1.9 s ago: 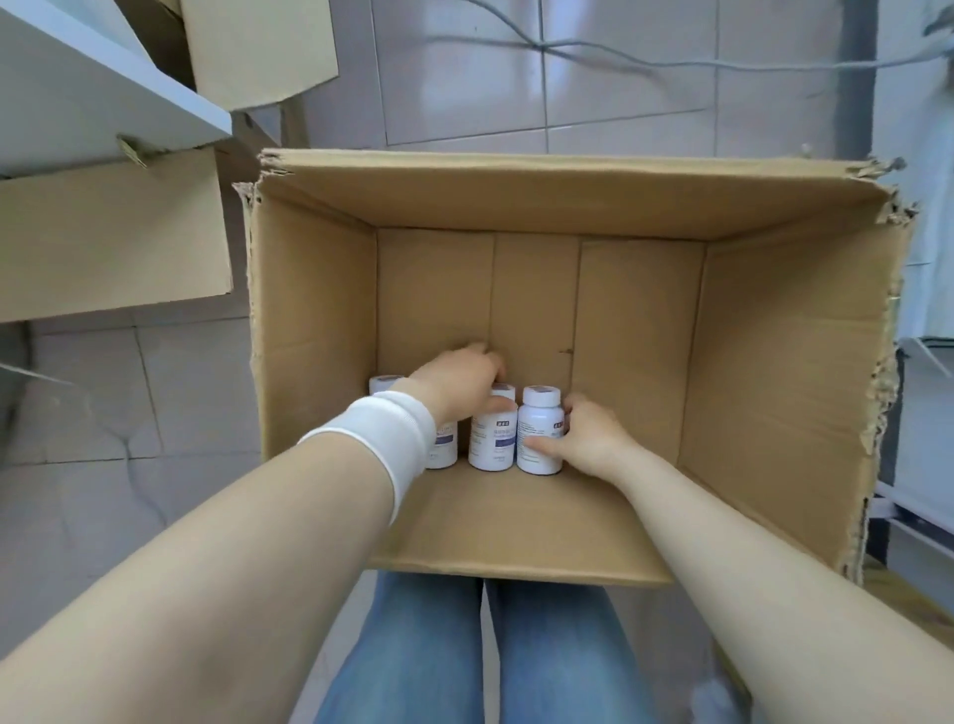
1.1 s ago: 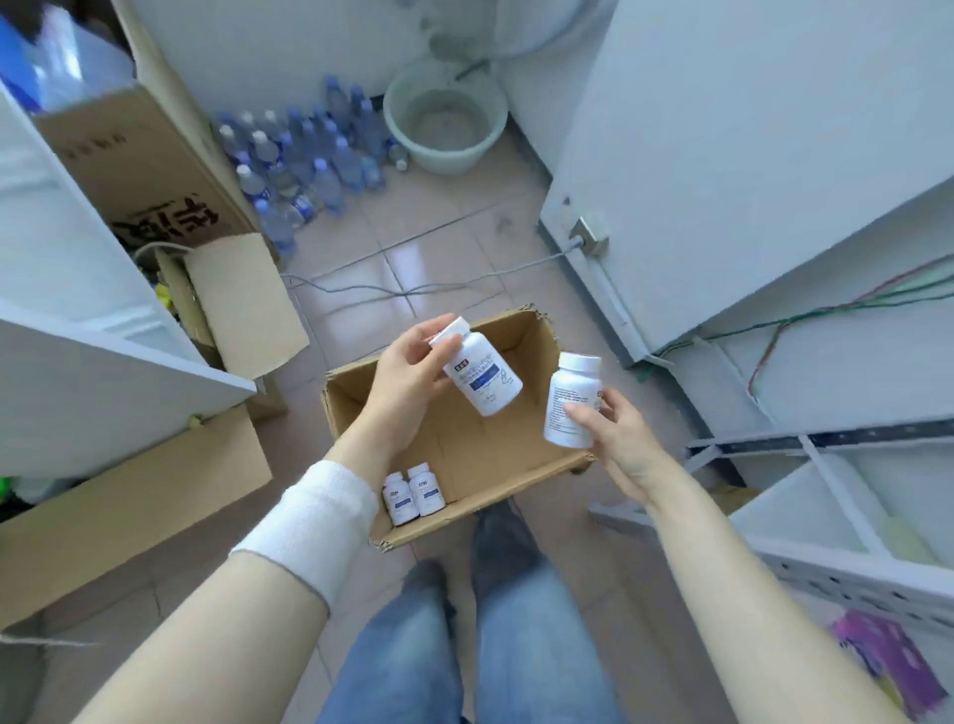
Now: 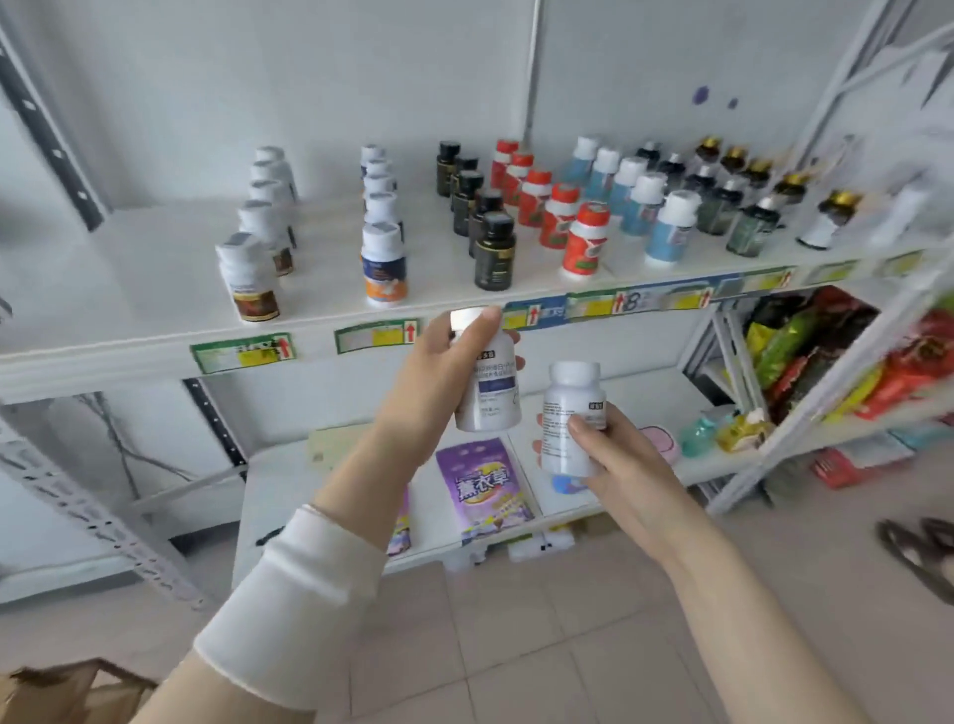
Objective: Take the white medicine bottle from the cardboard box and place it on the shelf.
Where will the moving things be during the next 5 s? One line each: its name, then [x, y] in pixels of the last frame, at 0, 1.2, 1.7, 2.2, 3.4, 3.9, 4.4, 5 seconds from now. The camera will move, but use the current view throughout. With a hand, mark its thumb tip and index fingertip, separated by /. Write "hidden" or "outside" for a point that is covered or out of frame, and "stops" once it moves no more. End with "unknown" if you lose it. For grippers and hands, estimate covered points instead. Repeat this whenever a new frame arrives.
white medicine bottle: [486, 372] [885, 122] [792, 146] [765, 156] stops
white medicine bottle: [572, 419] outside [829, 159] [791, 172] stops
left hand: [497, 307]/[508, 323] [918, 83]/[897, 93] [812, 129]/[794, 127] [778, 150]/[763, 144] [740, 110]/[716, 92] [468, 660]/[405, 675] outside outside
right hand: [557, 411]/[550, 406] outside/[933, 131] [821, 170]/[818, 154] [780, 182]/[787, 163] [752, 131]/[730, 108] [490, 535]/[434, 508] [193, 714]/[184, 693] outside

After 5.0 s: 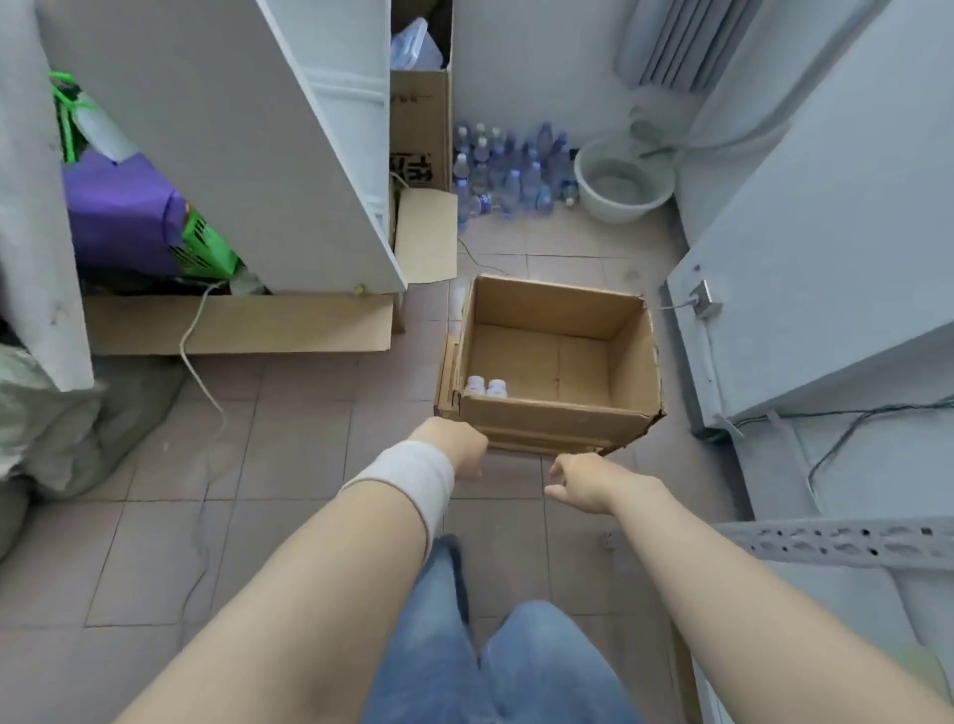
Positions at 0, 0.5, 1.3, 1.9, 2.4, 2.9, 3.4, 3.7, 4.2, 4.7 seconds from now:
white medicine bottle: [474, 387] [474, 387] [485, 398] [567, 303] [784, 276] hidden hidden hidden hidden hidden
white medicine bottle: [496, 390] [496, 390] [515, 405] [601, 343] [771, 383] hidden hidden hidden hidden hidden
left hand: [476, 459]/[472, 449] [491, 358]/[487, 356] [494, 398]/[487, 386] [572, 303]/[571, 297] [816, 280]/[816, 293] unknown
right hand: [544, 483]/[554, 466] [523, 376]/[525, 377] [506, 406]/[518, 413] [589, 343]/[603, 352] [755, 386]/[772, 393] unknown

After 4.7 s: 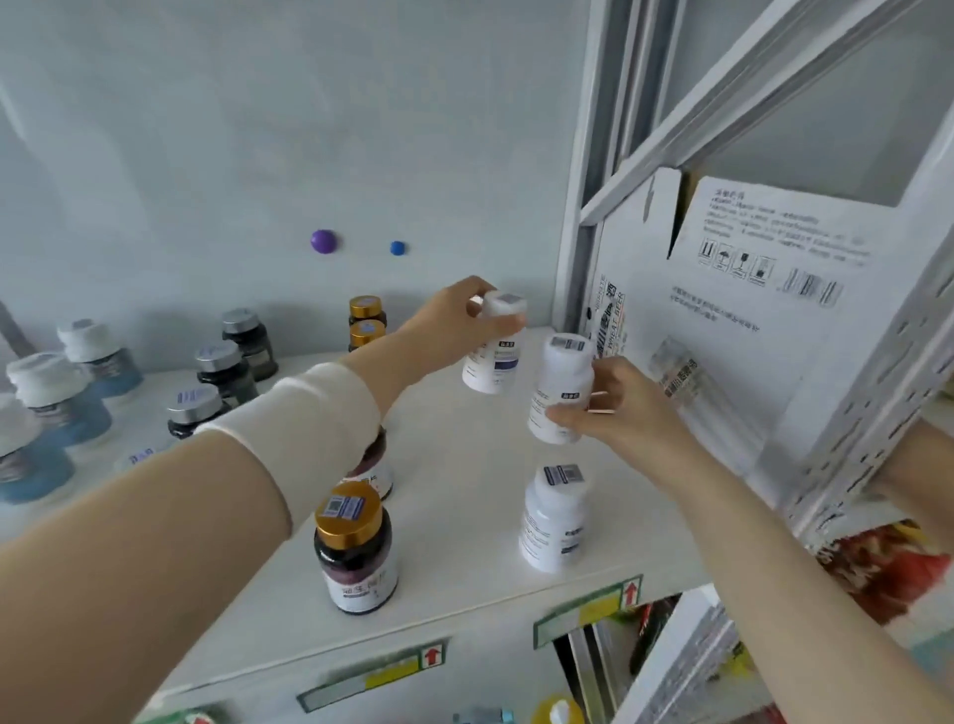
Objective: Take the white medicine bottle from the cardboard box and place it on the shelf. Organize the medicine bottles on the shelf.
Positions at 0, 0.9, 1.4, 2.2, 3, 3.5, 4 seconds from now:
white medicine bottle: [495, 343] [512, 379] [510, 375] [510, 364] [508, 372] [504, 381] [504, 381]
white medicine bottle: [562, 388] [532, 426] [529, 426] [527, 420] [530, 424] [524, 430] [524, 430]
left hand: [525, 314]/[505, 304] [525, 377]/[518, 349] [522, 376]/[516, 349] [518, 371]/[510, 341] [521, 378]/[512, 353] [507, 359]/[497, 329] [343, 385]/[349, 344]
right hand: [544, 413]/[569, 374] [528, 457]/[537, 411] [526, 458]/[538, 413] [521, 447]/[536, 406] [530, 431]/[534, 398] [537, 366]/[540, 331] [391, 396]/[394, 350]

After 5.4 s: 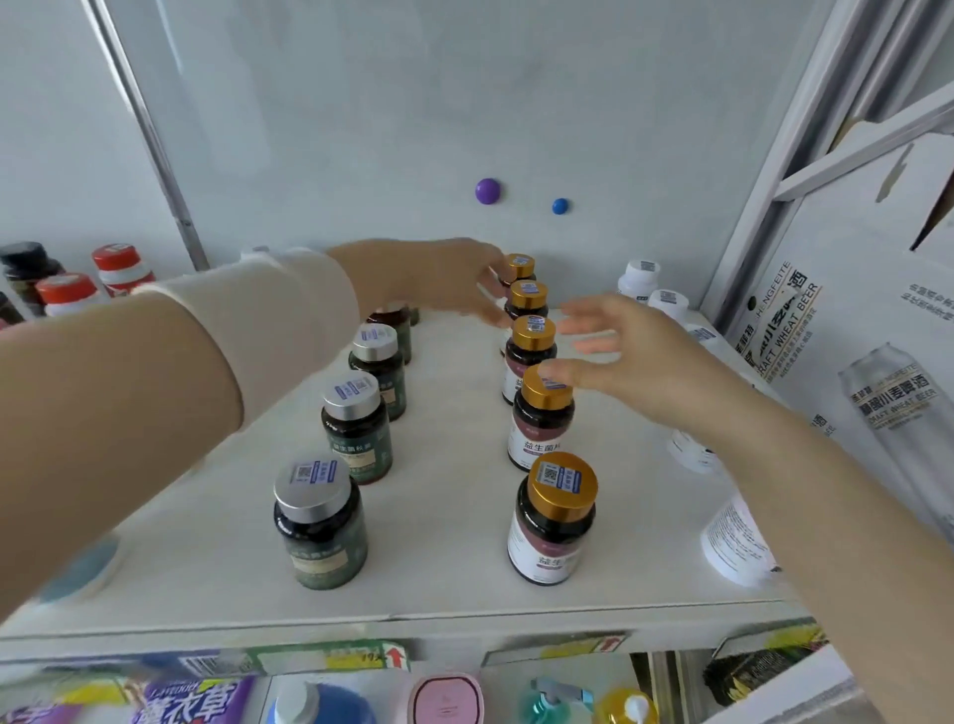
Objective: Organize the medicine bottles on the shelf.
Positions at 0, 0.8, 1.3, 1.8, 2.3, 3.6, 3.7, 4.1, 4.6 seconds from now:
white bottle with blue label: hidden [204, 379] [204, 379] [204, 379] [204, 379] [197, 347] [199, 347] [178, 351] [178, 351]
white bottle with blue label: hidden [130, 433] [130, 433] [130, 433] [130, 433] [134, 409] [143, 408] outside [36, 412]
left hand: [512, 323]/[516, 285] [374, 370]/[392, 315] [390, 360]/[404, 323] [344, 348]/[369, 293] [101, 331]/[160, 279] [216, 351]/[239, 317] [216, 352]/[240, 313] [113, 357]/[157, 319] [145, 407]/[180, 353]
right hand: [530, 362]/[547, 298] [340, 442]/[383, 368] [348, 436]/[370, 386] [358, 398]/[387, 333] [220, 364]/[217, 302] [119, 433]/[148, 379] [117, 436]/[170, 368] outside/[33, 433] [5, 572]/[48, 494]

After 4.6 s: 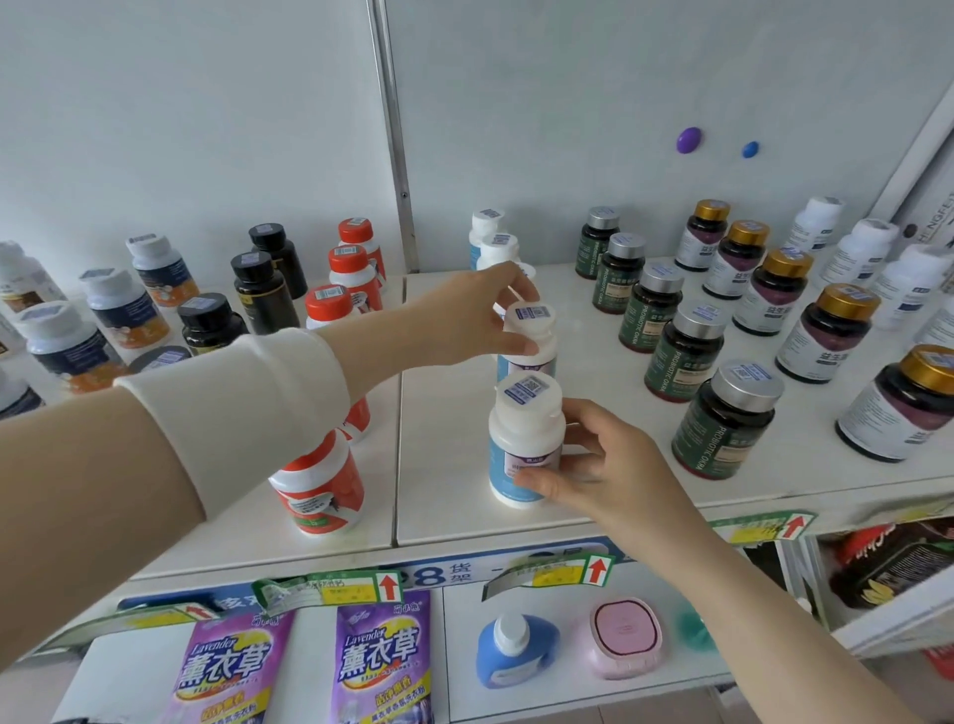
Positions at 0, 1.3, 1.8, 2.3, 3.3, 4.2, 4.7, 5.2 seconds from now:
white bottle with blue label: [528, 340] [511, 357] stops
red and white bottle: [352, 415] [352, 415] [331, 400] [313, 387] [261, 394] stops
red and white bottle: [316, 481] [316, 481] [320, 467] [324, 468] [259, 477] stops
black bottle with gold stripe: [160, 360] [160, 360] [160, 360] [160, 360] [160, 360] [143, 400] [127, 403] [51, 457]
black bottle with gold stripe: [125, 508] [125, 508] [125, 508] [125, 508] [125, 508] [117, 495] [96, 499] [81, 515]
right hand: [506, 477]/[529, 411] [421, 324]/[417, 249] [287, 533]/[341, 417] [296, 509]/[333, 440] [211, 399]/[197, 301] [113, 538]/[115, 479] [83, 536]/[127, 450] outside

